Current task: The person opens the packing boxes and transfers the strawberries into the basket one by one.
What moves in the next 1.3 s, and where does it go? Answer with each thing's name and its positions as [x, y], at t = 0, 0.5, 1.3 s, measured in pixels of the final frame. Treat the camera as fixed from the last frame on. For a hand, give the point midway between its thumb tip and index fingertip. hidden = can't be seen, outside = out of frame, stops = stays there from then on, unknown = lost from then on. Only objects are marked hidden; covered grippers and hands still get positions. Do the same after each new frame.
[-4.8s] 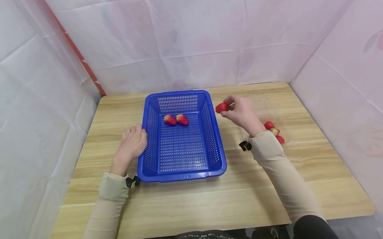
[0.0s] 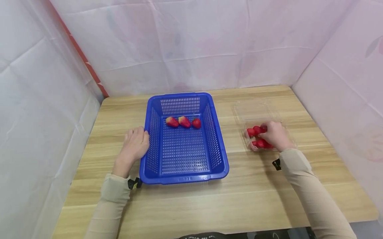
pale-topped strawberry: [259, 130] [259, 123] [212, 112]
right hand: [268, 132] [267, 124] [220, 114]

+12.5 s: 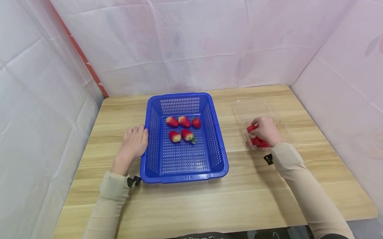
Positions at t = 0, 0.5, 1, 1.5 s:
small round strawberry: [252, 129] [253, 124] [239, 119] [218, 116]
right hand: [259, 130] [261, 125] [246, 119] [224, 117]

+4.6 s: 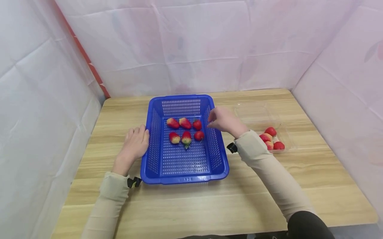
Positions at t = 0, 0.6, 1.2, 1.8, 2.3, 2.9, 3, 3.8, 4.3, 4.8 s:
round red strawberry: [271, 131] [271, 131] [271, 131] [270, 131] [268, 130] [268, 131] [269, 131] [242, 124] [212, 127] [191, 132]
right hand: [217, 125] [257, 131] [276, 135] [278, 133] [277, 132] [278, 132] [278, 132] [248, 127] [218, 132] [196, 135]

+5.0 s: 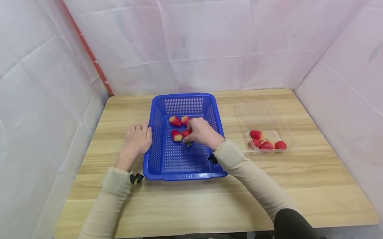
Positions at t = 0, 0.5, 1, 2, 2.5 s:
round red strawberry: [187, 133] [175, 146] [174, 148] stops
right hand: [190, 139] [178, 151] [177, 151] [180, 138] [196, 130]

